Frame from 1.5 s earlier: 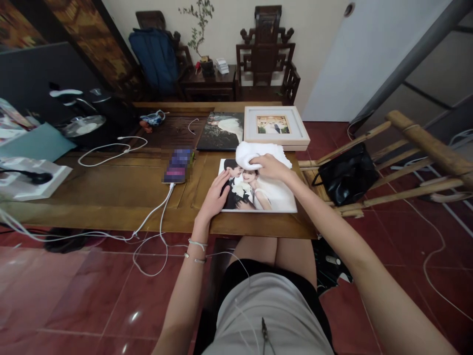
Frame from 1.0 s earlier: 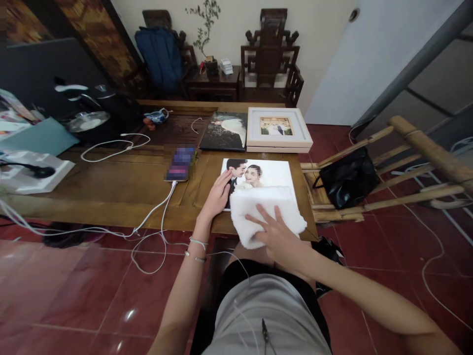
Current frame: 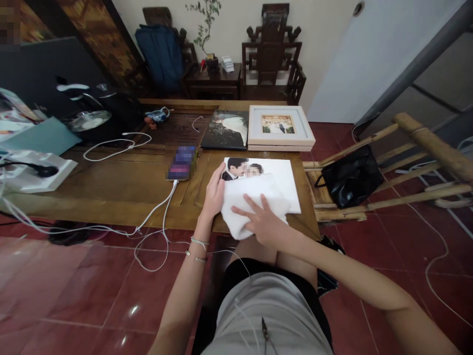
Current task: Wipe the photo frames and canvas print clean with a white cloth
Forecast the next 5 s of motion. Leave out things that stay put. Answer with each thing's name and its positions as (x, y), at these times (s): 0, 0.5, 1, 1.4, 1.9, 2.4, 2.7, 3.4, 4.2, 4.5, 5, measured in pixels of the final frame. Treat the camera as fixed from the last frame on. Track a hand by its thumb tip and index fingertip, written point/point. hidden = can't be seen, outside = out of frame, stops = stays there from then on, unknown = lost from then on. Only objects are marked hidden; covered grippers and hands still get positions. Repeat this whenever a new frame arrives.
white cloth: (253, 203) (276, 166) (257, 159) (293, 190) (284, 175) (283, 171) (284, 220) (275, 156) (277, 187) (269, 155) (272, 211)
left hand: (223, 179)/(226, 164) (236, 186)/(239, 175) stops
right hand: (256, 226)/(244, 233) (275, 184)/(259, 177) (258, 171)/(244, 168) (299, 216)/(280, 211) (291, 193)/(271, 189) (288, 190)/(270, 185) (296, 250)/(273, 250) (281, 160)/(264, 157) (283, 205)/(262, 201) (271, 161)/(256, 160) (276, 239)/(258, 240)

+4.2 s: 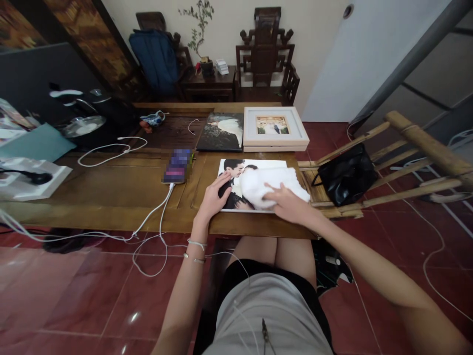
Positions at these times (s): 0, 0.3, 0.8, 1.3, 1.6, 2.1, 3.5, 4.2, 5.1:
white cloth: (273, 187) (265, 156) (269, 211) (262, 164) (262, 159) (261, 212) (277, 168) (281, 160) (275, 161)
right hand: (280, 205)/(259, 202) (267, 162)/(252, 162) (274, 239)/(256, 240) (259, 178)/(246, 175) (257, 169)/(245, 169) (260, 236)/(244, 237) (276, 184)/(261, 178) (282, 174)/(267, 167) (286, 170)/(270, 167)

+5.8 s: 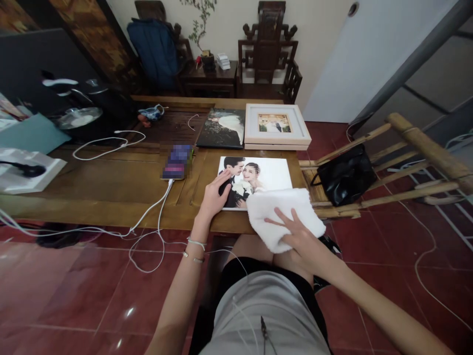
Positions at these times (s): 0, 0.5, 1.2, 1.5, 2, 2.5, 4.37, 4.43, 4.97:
white cloth: (284, 216) (271, 158) (271, 215) (265, 177) (265, 164) (263, 198) (253, 154) (254, 159) (259, 194)
right hand: (298, 245)/(276, 248) (277, 170)/(261, 167) (281, 244)/(262, 246) (271, 196)/(252, 193) (264, 182)/(249, 177) (270, 222)/(250, 219) (249, 168)/(238, 167) (251, 177)/(239, 174) (257, 215)/(242, 214)

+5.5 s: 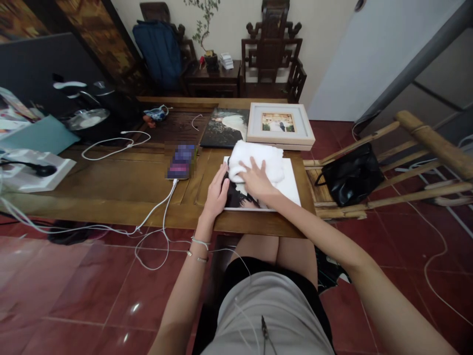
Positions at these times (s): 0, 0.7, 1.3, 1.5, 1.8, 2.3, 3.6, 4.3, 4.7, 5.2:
white cloth: (256, 162) (273, 167) (278, 159) (295, 178) (294, 214) (280, 156) (278, 155) (281, 217) (267, 162) (266, 163)
left hand: (227, 179)/(230, 165) (232, 184)/(237, 171) stops
right hand: (248, 182)/(237, 176) (268, 186)/(253, 179) (280, 176)/(264, 170) (299, 199)/(283, 195) (308, 242)/(290, 247) (288, 163)/(270, 162) (283, 165)/(267, 162) (293, 244)/(275, 247) (266, 176)/(252, 175) (263, 179)/(250, 177)

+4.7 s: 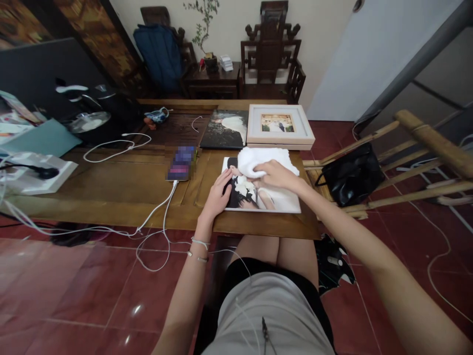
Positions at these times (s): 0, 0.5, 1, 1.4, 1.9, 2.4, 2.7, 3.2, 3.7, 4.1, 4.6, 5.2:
white cloth: (267, 163) (266, 163) (266, 198) (258, 154) (261, 178) (260, 178) (245, 175) (296, 186) (244, 159) (273, 157) (282, 215) (283, 157)
left hand: (232, 184)/(237, 172) (232, 184)/(237, 172) (231, 185)/(237, 172) (232, 184)/(237, 172) (229, 182)/(235, 171) (232, 182)/(234, 169) (220, 179)/(222, 164) (237, 185)/(238, 174) stops
right hand: (266, 176)/(252, 176) (263, 180)/(250, 178) (269, 220)/(251, 217) (250, 164)/(242, 163) (257, 197)/(245, 195) (258, 197)/(244, 194) (240, 194)/(229, 192) (299, 208)/(281, 203) (242, 172)/(228, 170) (275, 170)/(259, 167) (294, 242)/(276, 245) (283, 165)/(267, 160)

